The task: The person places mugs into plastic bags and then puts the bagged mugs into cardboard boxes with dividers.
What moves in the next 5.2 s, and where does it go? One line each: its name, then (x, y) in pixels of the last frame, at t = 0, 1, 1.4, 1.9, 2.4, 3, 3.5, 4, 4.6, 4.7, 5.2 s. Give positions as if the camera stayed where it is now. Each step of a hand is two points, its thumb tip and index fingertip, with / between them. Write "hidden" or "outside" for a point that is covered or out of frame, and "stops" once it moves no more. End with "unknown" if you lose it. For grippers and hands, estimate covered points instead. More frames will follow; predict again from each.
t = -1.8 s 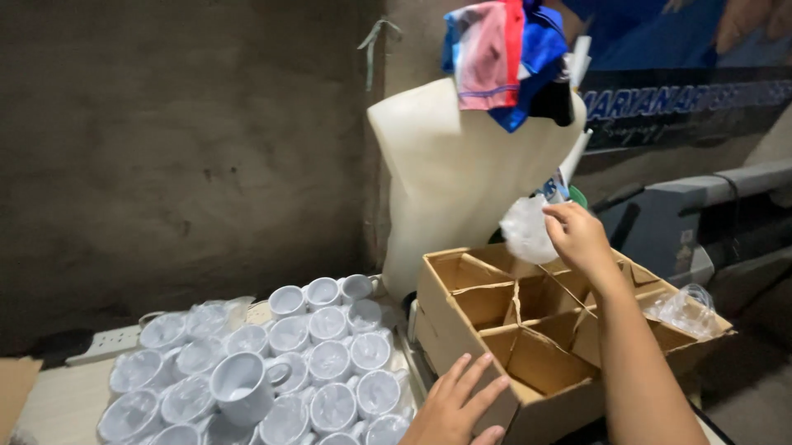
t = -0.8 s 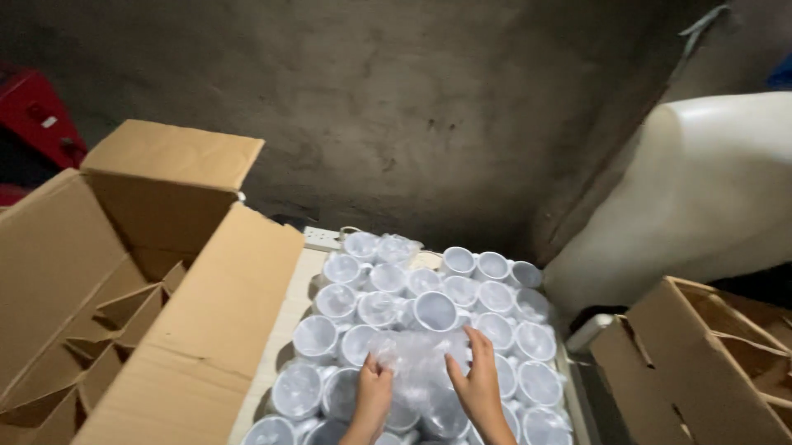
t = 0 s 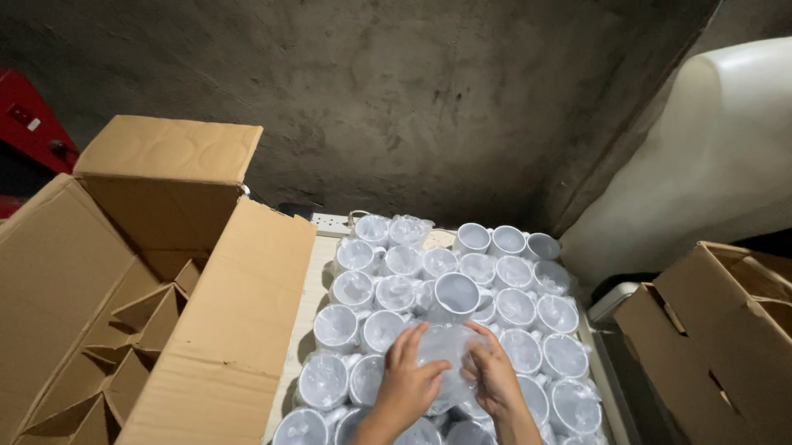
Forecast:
white mug: (454, 299) (454, 299) (450, 296) (466, 285) (493, 329) (472, 341) (463, 344) (467, 344) (465, 340) stops
clear plastic bag: (447, 358) (440, 372) (426, 360) (427, 354) (479, 384) (456, 353) (462, 339) (472, 327) (493, 346) (492, 348) (461, 338)
left hand: (431, 375)/(438, 363) (410, 373)/(429, 353) (389, 363)/(395, 339) (385, 359)/(391, 333) (440, 349)/(451, 328) (424, 345)/(436, 321) (445, 330)/(462, 307) (456, 350)/(467, 329) (475, 374)/(464, 363) (475, 374)/(463, 363) (470, 369)/(462, 363)
right hand: (471, 344)/(469, 324) (462, 346)/(445, 337) (448, 289)/(460, 265) (463, 289)/(487, 257) (545, 331)/(533, 295) (470, 354)/(494, 310) (457, 366)/(468, 313) (455, 362)/(469, 320) (527, 358)/(521, 351) (531, 357)/(533, 343) (465, 330)/(463, 326)

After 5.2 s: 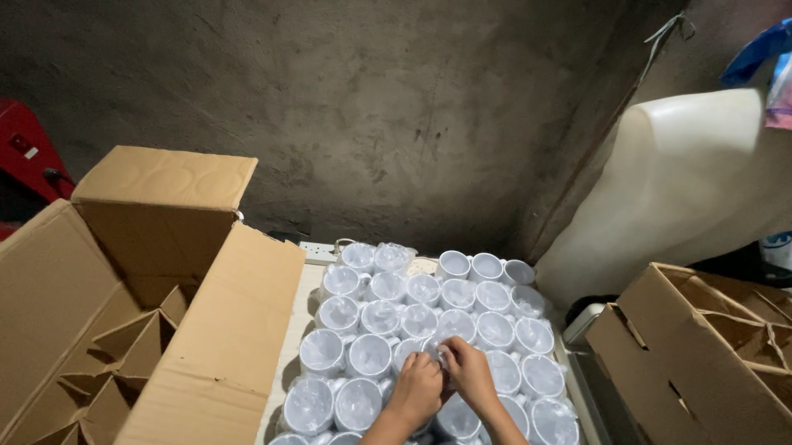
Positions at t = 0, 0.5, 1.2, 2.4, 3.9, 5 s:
white mug: (439, 358) (437, 356) (441, 357) (440, 355) (425, 307) (418, 247)
clear plastic bag: (441, 356) (437, 356) (441, 357) (440, 355) (425, 307) (418, 247)
left hand: (449, 387)/(442, 380) (450, 385)/(447, 375) (446, 371)/(445, 370) (440, 359)/(429, 329) (396, 377)/(396, 352) (409, 368)/(405, 355)
right hand: (444, 348)/(442, 345) (430, 349)/(430, 358) (460, 355)/(464, 330) (449, 352)/(445, 347) (453, 342)/(428, 287) (430, 253)/(407, 250)

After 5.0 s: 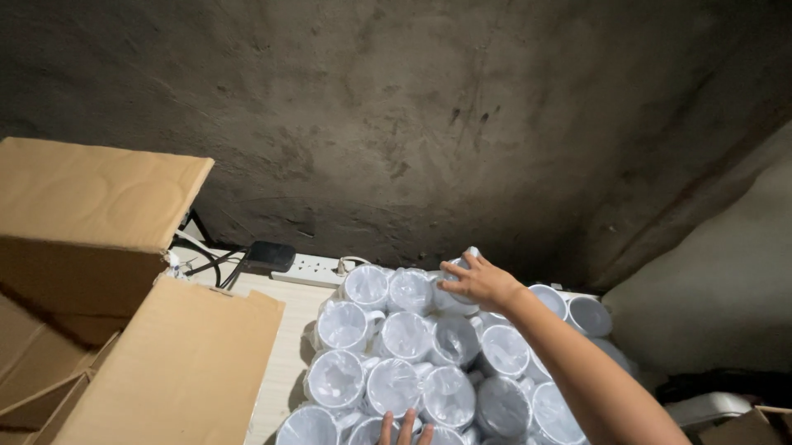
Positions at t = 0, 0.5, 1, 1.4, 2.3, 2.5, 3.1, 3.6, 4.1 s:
white mug: (498, 301) (498, 301) (498, 301) (497, 303) (511, 309) (494, 370) (471, 421) (467, 425) (469, 428)
right hand: (470, 290)/(439, 284) (471, 311)/(432, 297) (472, 314)/(435, 285) (486, 332)/(495, 279) (510, 328)/(532, 269) (491, 397)/(507, 315) (449, 442)/(478, 369) stops

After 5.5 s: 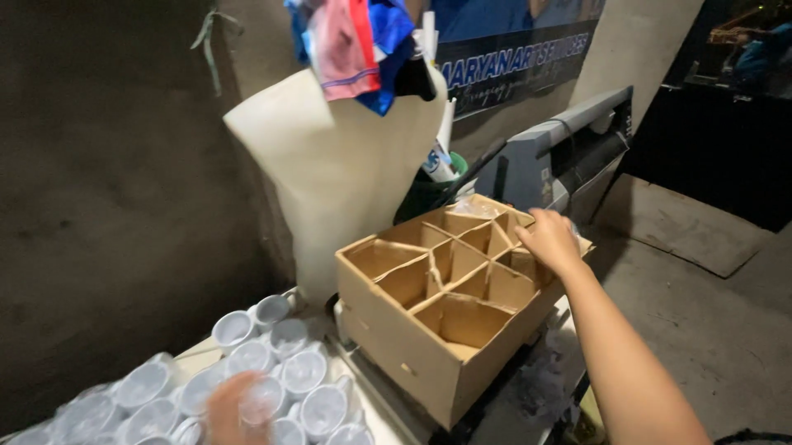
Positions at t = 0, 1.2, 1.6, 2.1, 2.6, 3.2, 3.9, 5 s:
clear plastic bag: (570, 231) (392, 235) (230, 429) outside outside outside outside outside
left hand: (302, 402)/(288, 378) (424, 362)/(408, 336) outside/(222, 444) outside outside outside outside outside
right hand: (515, 230)/(530, 210) (428, 291)/(404, 269) outside outside outside outside outside (198, 419)/(201, 387)

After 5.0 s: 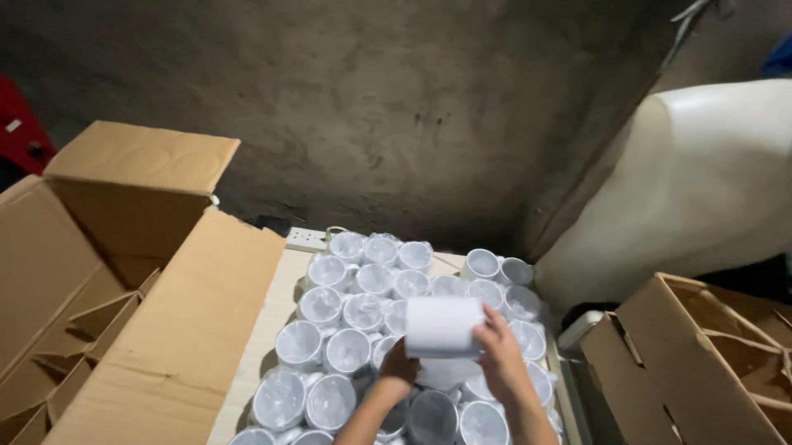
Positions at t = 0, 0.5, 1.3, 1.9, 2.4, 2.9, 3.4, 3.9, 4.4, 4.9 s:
white mug: (444, 326) (438, 349) (435, 344) (436, 349) (435, 349) (429, 348) (425, 354) (433, 348) stops
clear plastic bag: (443, 368) (424, 358) (444, 330) (443, 348) (460, 345) (437, 339) (426, 350) stops
left hand: (414, 355)/(416, 339) (398, 355)/(407, 329) (429, 348)/(437, 322) (439, 393)/(427, 370) (441, 386)/(428, 368) (421, 387)/(424, 367) (416, 357)/(426, 343) (426, 348)/(431, 339) (427, 343)/(431, 336) (429, 328)/(439, 302)
right hand: (485, 326)/(482, 303) (438, 365)/(455, 319) (418, 350)/(430, 320) (448, 367)/(458, 332) (490, 345)/(491, 347) (448, 339)/(445, 330) (422, 353)/(420, 363) (427, 354)/(426, 359) (427, 356)/(432, 340) (426, 356)/(430, 322)

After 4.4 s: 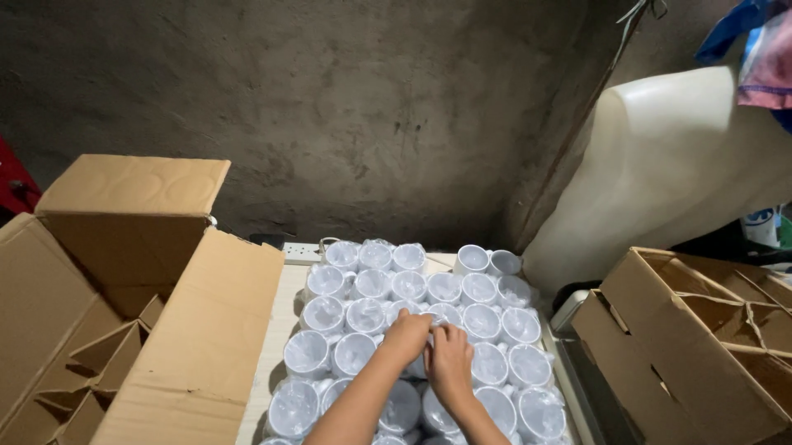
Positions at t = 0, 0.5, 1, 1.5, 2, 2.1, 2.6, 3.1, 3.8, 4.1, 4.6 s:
white mug: (428, 339) (426, 336) (415, 335) (418, 329) (433, 246) (432, 243) (435, 250) stops
clear plastic bag: (428, 339) (426, 336) (415, 335) (418, 329) (433, 246) (432, 243) (435, 250) stops
left hand: (424, 334)/(426, 327) (424, 319)/(430, 294) (419, 328)/(406, 290) (385, 345)/(379, 331) (385, 364)/(384, 336) (381, 366)/(383, 340) (383, 353)/(383, 347) (386, 349)/(386, 344) (384, 348)/(383, 343) (383, 350)/(381, 344) (380, 354)/(379, 348)
right hand: (425, 345)/(428, 330) (424, 346)/(424, 314) (413, 365)/(412, 309) (419, 353)/(416, 302) (444, 269)/(429, 228) (444, 265)/(426, 227) (446, 271)/(423, 238) (439, 267)/(421, 237) (433, 269)/(422, 242) (427, 273)/(420, 248) (438, 311)/(433, 283)

